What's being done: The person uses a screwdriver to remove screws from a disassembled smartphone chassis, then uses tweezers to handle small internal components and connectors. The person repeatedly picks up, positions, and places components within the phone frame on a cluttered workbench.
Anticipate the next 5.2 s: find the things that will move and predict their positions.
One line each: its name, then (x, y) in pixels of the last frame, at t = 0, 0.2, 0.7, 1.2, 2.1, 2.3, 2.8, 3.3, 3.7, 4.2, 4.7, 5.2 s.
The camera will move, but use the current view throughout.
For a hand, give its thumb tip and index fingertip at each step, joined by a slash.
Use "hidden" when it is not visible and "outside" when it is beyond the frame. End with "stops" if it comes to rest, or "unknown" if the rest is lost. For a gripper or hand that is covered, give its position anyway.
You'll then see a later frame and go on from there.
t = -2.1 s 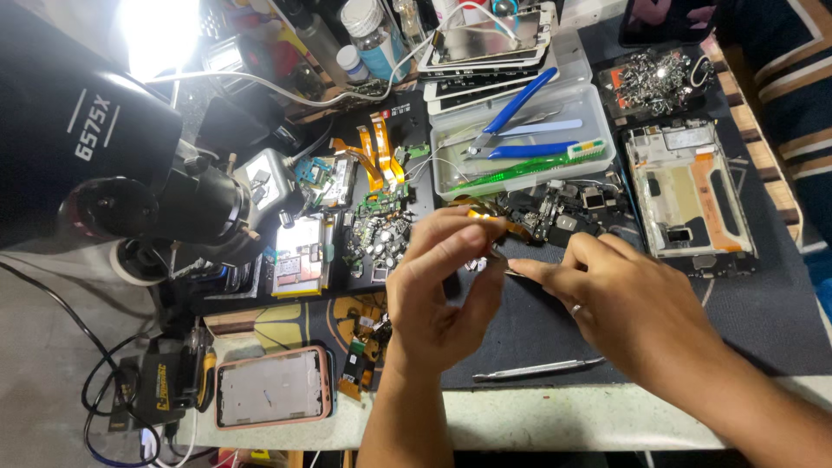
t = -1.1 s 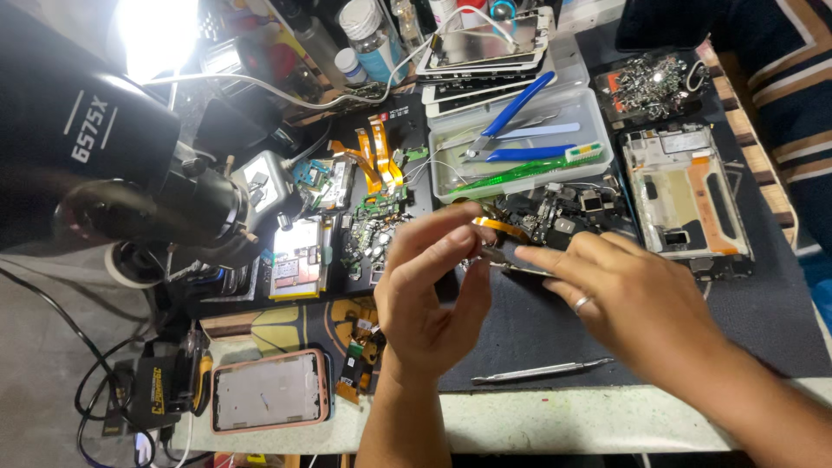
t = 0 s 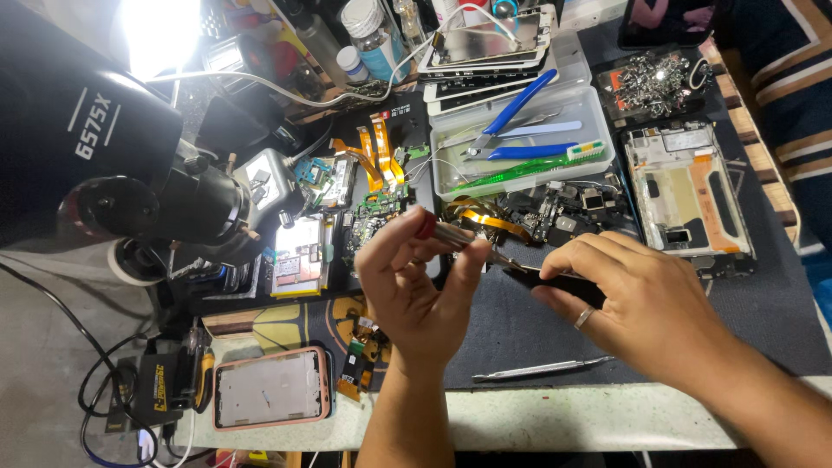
red-capped precision screwdriver: (458, 238) (474, 240) (489, 237) (471, 235) (531, 269) (532, 270) (544, 272) (547, 265) (552, 265) (586, 257) (560, 247) (568, 256)
thin dark smartphone chassis: (547, 278) (554, 282) (547, 277) (562, 274) (573, 286) (573, 287) (574, 287) (581, 290) (580, 286) (590, 278) (575, 276) (581, 279)
left hand: (476, 248)/(412, 217) (495, 254)/(435, 218) (506, 251)/(459, 205) (484, 244)/(431, 201) (543, 278)/(511, 254) (543, 276)/(511, 255) (547, 279)/(532, 251) (560, 274)/(535, 251) (552, 271)/(533, 250) (561, 262)/(570, 237) (569, 259)/(542, 227) (590, 261)/(548, 223)
right hand: (535, 300)/(550, 271) (540, 300)/(552, 275) (545, 289)/(552, 271) (560, 290)/(556, 252) (559, 292)/(576, 230) (559, 291)/(576, 231) (560, 291)/(574, 232) (560, 296)/(572, 235) (557, 293)/(577, 232) (565, 285)/(589, 230) stops

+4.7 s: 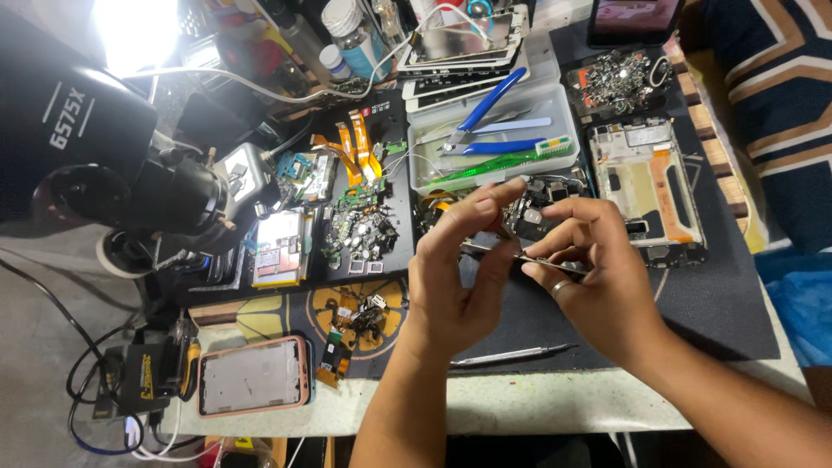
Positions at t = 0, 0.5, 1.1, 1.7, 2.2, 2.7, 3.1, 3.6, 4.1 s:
red-capped precision screwdriver: (503, 229) (511, 237) (508, 229) (508, 235) (495, 229) (461, 220) (451, 221) (481, 220) (490, 254)
thin dark smartphone chassis: (536, 261) (541, 265) (537, 262) (545, 261) (538, 260) (535, 259) (519, 251) (529, 253) (567, 258)
left hand: (516, 241)/(483, 208) (536, 243)/(488, 205) (512, 238)/(490, 205) (528, 237)/(488, 202) (523, 234)/(473, 201) (492, 229)/(413, 199) (480, 228)/(400, 205) (512, 239)/(450, 194) (519, 260)/(454, 252)
right hand: (529, 269)/(552, 214) (529, 272)/(548, 217) (529, 272)/(543, 219) (532, 269)/(542, 219) (531, 269)/(543, 220) (528, 270)/(542, 226) (532, 251)/(535, 242) (533, 254)/(529, 240) (570, 275)/(581, 229)

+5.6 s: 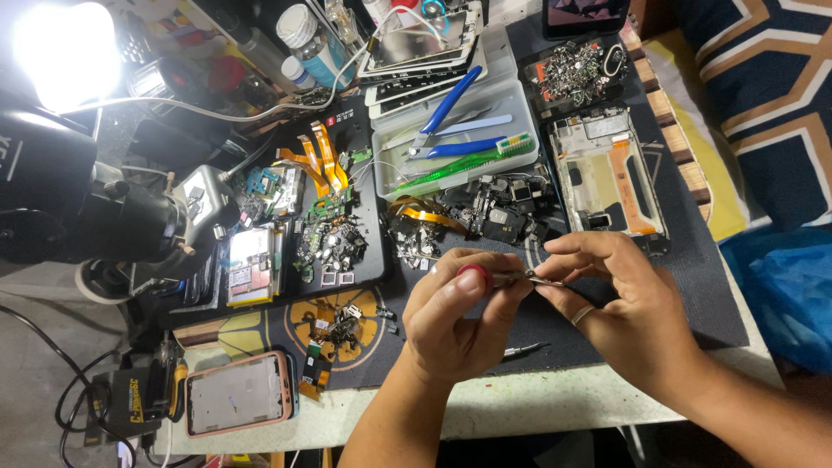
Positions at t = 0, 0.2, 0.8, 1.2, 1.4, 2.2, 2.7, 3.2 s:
red-capped precision screwdriver: (497, 277) (498, 277) (516, 268) (518, 259) (524, 263) (514, 261) stops
left hand: (522, 281)/(478, 264) (517, 283)/(479, 264) (519, 278)/(497, 260) (532, 271)/(502, 248) (531, 271)/(510, 252) (526, 270)/(494, 251) (523, 272)/(494, 249) (517, 267)/(491, 242)

